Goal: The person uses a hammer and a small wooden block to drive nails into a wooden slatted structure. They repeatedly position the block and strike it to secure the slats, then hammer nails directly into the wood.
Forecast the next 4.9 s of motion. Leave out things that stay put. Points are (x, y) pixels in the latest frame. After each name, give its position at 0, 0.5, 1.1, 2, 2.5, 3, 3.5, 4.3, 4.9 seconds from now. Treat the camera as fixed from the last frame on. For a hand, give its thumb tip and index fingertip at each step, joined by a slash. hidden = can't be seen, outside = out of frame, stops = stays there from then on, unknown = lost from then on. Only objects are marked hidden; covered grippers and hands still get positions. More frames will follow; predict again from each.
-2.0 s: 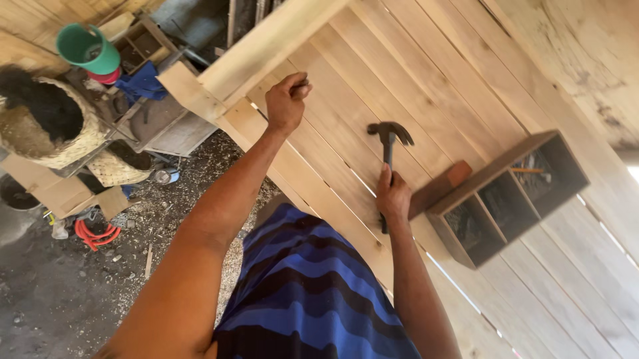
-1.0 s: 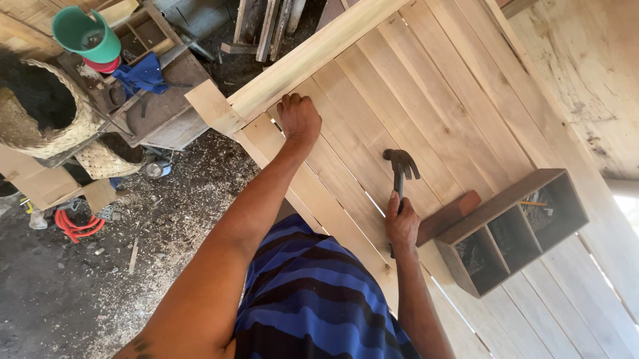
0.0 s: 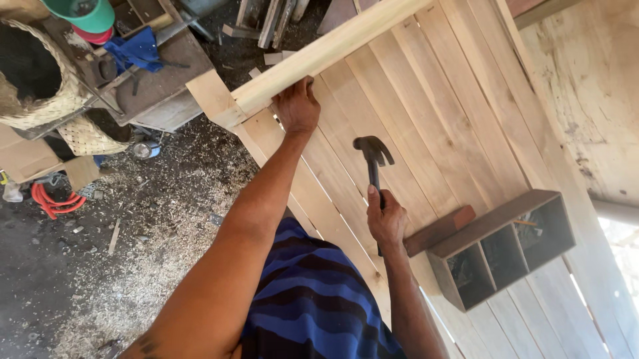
black claw hammer: (373, 174) (352, 110) (344, 106) (406, 204) (416, 213) (421, 212) (415, 198) (398, 105) (384, 90)
left hand: (312, 82)/(310, 77) (308, 77)/(307, 73) (302, 76)/(305, 69) (465, 279)/(463, 275) (461, 270)/(449, 265) (492, 265)/(497, 258) (344, 86)/(350, 81) (337, 69)/(340, 65) (336, 67)/(338, 62)
right hand: (372, 187)/(372, 205) (351, 129)/(355, 150) (336, 122)/(341, 140) (395, 217)/(396, 230) (410, 220)/(403, 232) (414, 216)/(408, 228) (408, 207)/(403, 227) (400, 125)/(395, 146) (379, 107)/(378, 126)

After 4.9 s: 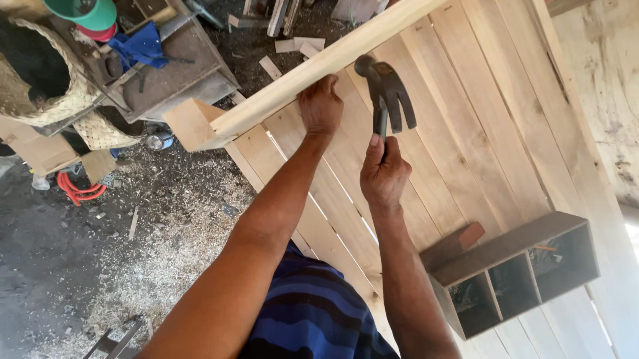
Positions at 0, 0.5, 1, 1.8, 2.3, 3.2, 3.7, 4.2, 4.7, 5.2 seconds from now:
black claw hammer: (380, 116) (386, 160) (429, 220) (437, 227) (441, 223) (410, 171) (404, 119) (390, 94) (395, 100) (407, 173)
left hand: (333, 81)/(337, 75) (338, 89)/(337, 75) (469, 302)/(468, 299) (460, 292)/(455, 288) (508, 275)/(500, 269) (369, 65)/(371, 61) (364, 65)/(368, 59) (363, 62)/(365, 54) (364, 66)/(366, 59) (464, 227)/(472, 222)
right hand: (374, 136)/(374, 154) (384, 178)/(384, 196) (423, 233)/(414, 245) (433, 235)/(419, 245) (430, 240)/(426, 236) (410, 188)/(409, 205) (405, 133)/(403, 157) (390, 108)/(392, 130) (393, 119)/(393, 140) (406, 235)/(403, 245)

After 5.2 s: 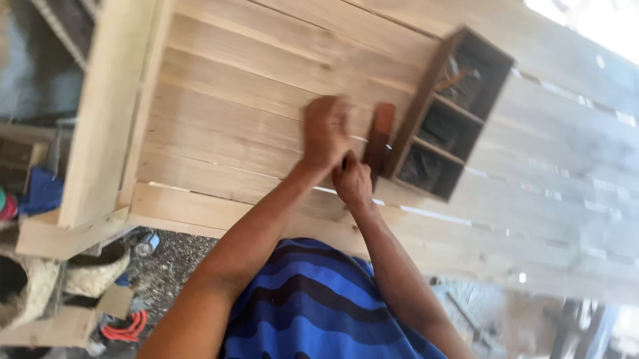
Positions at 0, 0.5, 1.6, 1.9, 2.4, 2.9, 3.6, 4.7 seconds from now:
black claw hammer: (275, 109) (334, 147) (292, 101) (276, 86) outside (206, 3) (317, 104) (359, 160)
reddish-brown wooden block: (378, 141) (378, 141) (378, 141) (378, 141) (378, 141) (378, 141) (378, 141) (274, 178)
left hand: (348, 111)/(349, 102) (416, 162)/(407, 171) (165, 15)/(163, 10) (164, 13)/(162, 8) (170, 19)/(166, 10) (168, 18)/(160, 8) (234, 70)/(226, 50) (281, 198)/(268, 175)
right hand: (329, 157)/(337, 166) (336, 156)/(345, 169) (297, 114)/(314, 129) (280, 98)/(298, 118) (220, 23)/(243, 48) (210, 28)/(233, 49) (321, 119)/(336, 137) (358, 169)/(371, 193)

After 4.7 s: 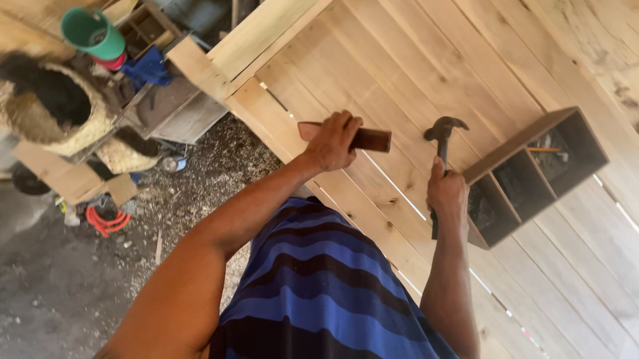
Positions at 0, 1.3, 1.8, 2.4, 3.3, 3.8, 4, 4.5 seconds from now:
black claw hammer: (441, 153) (385, 94) (358, 88) (371, 72) (326, 41) (297, 52) (297, 43) (315, 63)
reddish-brown wooden block: (351, 138) (302, 95) (317, 82) (323, 82) (326, 88) (324, 92) (325, 97) (327, 91)
left hand: (353, 152)/(359, 123) (316, 95)/(309, 79) (326, 86)/(320, 65) (325, 84)/(315, 61) (321, 83)/(312, 61) (320, 88)/(309, 68) (316, 93)/(309, 70) (324, 81)/(312, 67)
right hand: (437, 157)/(431, 189) (392, 112)/(389, 141) (370, 106)/(377, 124) (375, 86)/(380, 118) (325, 40)/(329, 50) (309, 53)/(327, 59) (311, 45)/(332, 56) (332, 72)/(339, 86)

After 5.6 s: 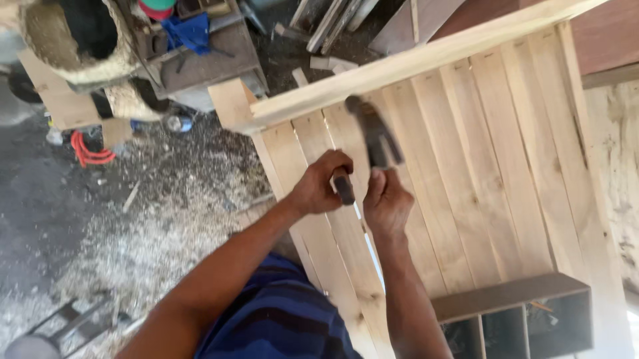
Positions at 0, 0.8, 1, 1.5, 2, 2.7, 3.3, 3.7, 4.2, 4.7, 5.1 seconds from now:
black claw hammer: (376, 148) (356, 147) (372, 175) (356, 139) (397, 186) (437, 251) (426, 213) (438, 208) (516, 251) (504, 287) (493, 262)
reddish-brown wooden block: (342, 186) (341, 188) (340, 187) (343, 190) (333, 151) (347, 166) (385, 150) (389, 150) (412, 149) (390, 109) (397, 106)
left hand: (347, 192)/(348, 170) (357, 195)/(349, 174) (358, 192)/(350, 171) (358, 188)/(350, 169) (361, 162)/(353, 143) (374, 170)/(369, 152) (396, 171)/(393, 144) (398, 170)/(393, 143) (413, 174)/(408, 151) (397, 126)/(389, 109) (401, 125)/(398, 93)
right hand: (373, 168)/(372, 180) (360, 164)/(366, 182) (375, 188)/(375, 208) (356, 149)/(366, 169) (398, 197)/(384, 227) (439, 272)/(419, 271) (426, 241)/(424, 256) (437, 230)/(433, 251) (524, 278)/(470, 279) (509, 308)/(460, 311) (499, 285)/(455, 292)

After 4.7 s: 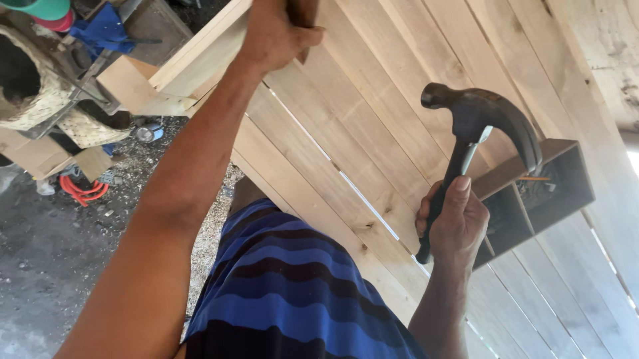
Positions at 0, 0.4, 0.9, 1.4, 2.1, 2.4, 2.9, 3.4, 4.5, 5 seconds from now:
black claw hammer: (461, 158) (437, 135) (334, 25) (353, 36) (393, 47) (356, 49) (352, 45) (323, 36) (319, 46) (314, 63)
reddish-brown wooden block: (303, 18) (308, 10) (297, 17) (280, 28) (268, 44) (276, 64) (284, 61) (286, 61) (281, 70) (279, 67)
left hand: (318, 34)/(302, 19) (321, 31)/outside (311, 43)/(294, 13) (305, 50)/(288, 39) (289, 43)/(283, 34) (302, 56)/(285, 28) (307, 56)/(285, 28) (306, 58)/(286, 33) (305, 65)/(283, 42) (309, 69)/(288, 42)
right hand: (467, 176)/(429, 198) (446, 155)/(414, 181) (352, 52)/(376, 99) (364, 62)/(379, 103) (401, 64)/(390, 109) (364, 62)/(369, 98) (348, 56)/(350, 69) (332, 55)/(341, 69) (327, 64)/(344, 88) (318, 84)/(332, 104)

